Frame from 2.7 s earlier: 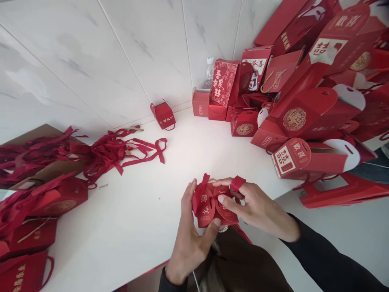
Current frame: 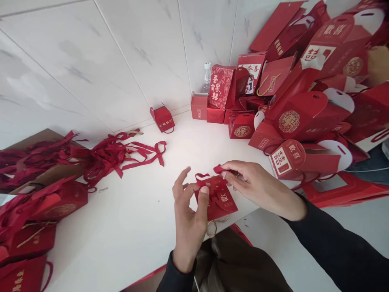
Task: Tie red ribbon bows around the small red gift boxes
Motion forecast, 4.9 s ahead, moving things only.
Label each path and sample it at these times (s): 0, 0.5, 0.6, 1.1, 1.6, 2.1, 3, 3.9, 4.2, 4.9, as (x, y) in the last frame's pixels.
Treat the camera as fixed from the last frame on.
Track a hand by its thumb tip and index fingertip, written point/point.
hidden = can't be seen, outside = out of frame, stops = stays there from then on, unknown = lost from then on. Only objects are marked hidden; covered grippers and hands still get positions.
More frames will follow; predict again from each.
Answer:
left hand: (206, 188)/(210, 192) (204, 182)/(209, 184) (204, 182)/(208, 183) (209, 188)/(215, 193) (204, 183)/(207, 181) (209, 187)/(217, 181) (210, 184)/(218, 196) (207, 184)/(213, 184) (209, 184)/(214, 181) (209, 182)/(218, 185)
right hand: (221, 171)/(214, 172) (221, 173)/(218, 172) (222, 174)/(218, 178) (215, 179)/(211, 184) (224, 178)/(221, 181) (216, 184)/(213, 186) (213, 179)/(213, 184) (225, 178)/(219, 177) (224, 188)/(216, 189) (218, 184)/(216, 187)

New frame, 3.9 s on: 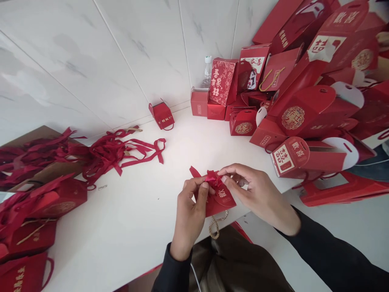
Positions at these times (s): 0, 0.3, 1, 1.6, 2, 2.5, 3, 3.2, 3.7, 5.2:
red satin ribbon: (210, 178) (211, 177) (209, 177) (208, 189) (208, 188) (209, 182) (213, 184) (213, 184) (213, 184) (212, 193)
left hand: (207, 183)/(213, 183) (209, 183)/(214, 180) (209, 181)/(218, 184) (211, 195)/(217, 187) (208, 192)/(215, 183) (205, 190)/(216, 185) (205, 197)/(208, 196) (203, 199)/(204, 199) (216, 190)/(211, 177) (203, 201)/(204, 202)
right hand: (225, 177)/(219, 176) (225, 187)/(216, 188) (218, 183)/(216, 186) (219, 192)/(220, 191) (216, 184)/(205, 174) (214, 183)/(208, 187) (226, 172)/(222, 177) (227, 173)/(224, 177) (224, 175)/(224, 178) (217, 177)/(213, 175)

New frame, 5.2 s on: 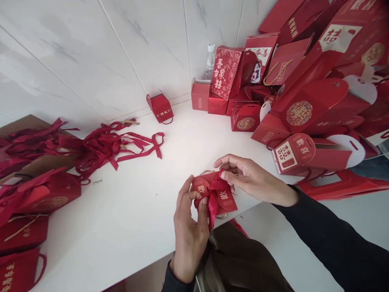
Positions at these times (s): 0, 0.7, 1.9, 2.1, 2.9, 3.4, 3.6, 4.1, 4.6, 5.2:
red gift box with gold cord handles: (215, 194) (213, 197) (210, 201) (210, 201) (209, 204) (211, 207) (209, 206) (211, 206) (214, 207) (214, 207)
red satin ribbon: (213, 190) (212, 191) (213, 193) (213, 194) (212, 201) (213, 206) (214, 208) (213, 210) (214, 204) (213, 202)
left hand: (203, 198)/(205, 199) (198, 200)/(203, 203) (204, 186)/(207, 187) (202, 184)/(203, 184) (207, 219)/(209, 219) (206, 221)/(199, 218) (207, 225)/(208, 225) (214, 222)/(209, 219) (207, 216)/(212, 218) (210, 221)/(211, 220)
right hand: (218, 173)/(214, 171) (219, 170)/(217, 174) (222, 204)/(226, 208) (226, 209)/(229, 215) (202, 185)/(203, 182) (214, 180)/(212, 178) (219, 200)/(222, 203) (221, 206)/(222, 211) (203, 185)/(207, 183) (205, 170)/(208, 176)

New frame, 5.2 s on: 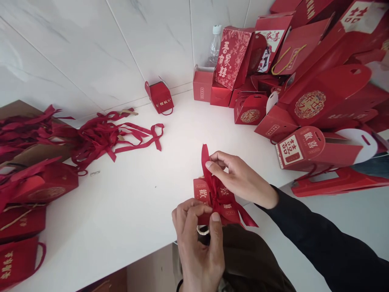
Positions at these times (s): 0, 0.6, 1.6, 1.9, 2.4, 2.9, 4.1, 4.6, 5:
red satin ribbon: (215, 195) (212, 192) (220, 193) (220, 190) (221, 191) (219, 191) (217, 193) (214, 190) (220, 191)
left hand: (210, 214)/(211, 213) (209, 217)/(214, 216) (200, 196)/(202, 193) (204, 197)/(206, 190) (211, 198)/(218, 197) (204, 195)/(209, 192) (202, 203)/(202, 209) (198, 198)/(199, 199) (212, 195)/(215, 195)
right hand: (207, 163)/(210, 169) (214, 179)/(207, 174) (236, 188)/(231, 185) (235, 181)/(230, 182) (238, 189)/(231, 185) (235, 183)/(233, 184) (232, 186)/(231, 186) (232, 190)/(228, 183) (216, 165)/(216, 170)

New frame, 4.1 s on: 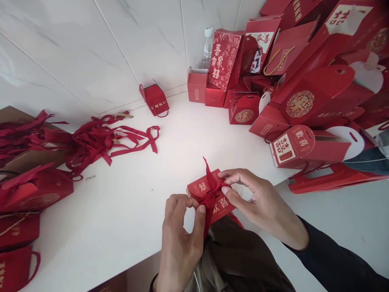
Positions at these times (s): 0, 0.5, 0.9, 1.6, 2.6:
left hand: (198, 205)/(198, 210) (193, 200)/(194, 201) (207, 197)/(210, 196) (207, 199)/(210, 196) (196, 199)/(199, 193)
right hand: (227, 187)/(225, 186) (226, 191)/(223, 184) (210, 167)/(210, 171) (221, 189)/(230, 205) (225, 187)/(223, 192)

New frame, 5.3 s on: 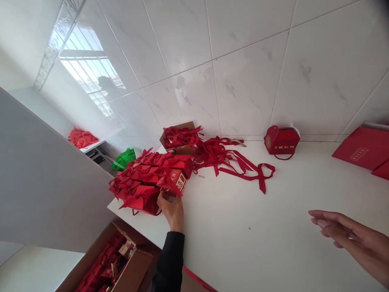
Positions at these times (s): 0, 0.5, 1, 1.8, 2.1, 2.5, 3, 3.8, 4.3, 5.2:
red gift box with red cord handles: (282, 141) (282, 141) (283, 138) (308, 230) (319, 237) (319, 237) (319, 237) (321, 239) (327, 241) (329, 239)
red satin ribbon: (252, 175) (252, 175) (252, 175) (252, 175) (331, 215) outside outside outside outside outside
right hand: (317, 220)/(307, 217) (289, 150)/(310, 143) (276, 141)/(298, 127) (337, 245)/(341, 219) outside/(378, 188) outside (376, 204)/(362, 209) outside outside/(380, 249) (367, 222)/(362, 237)

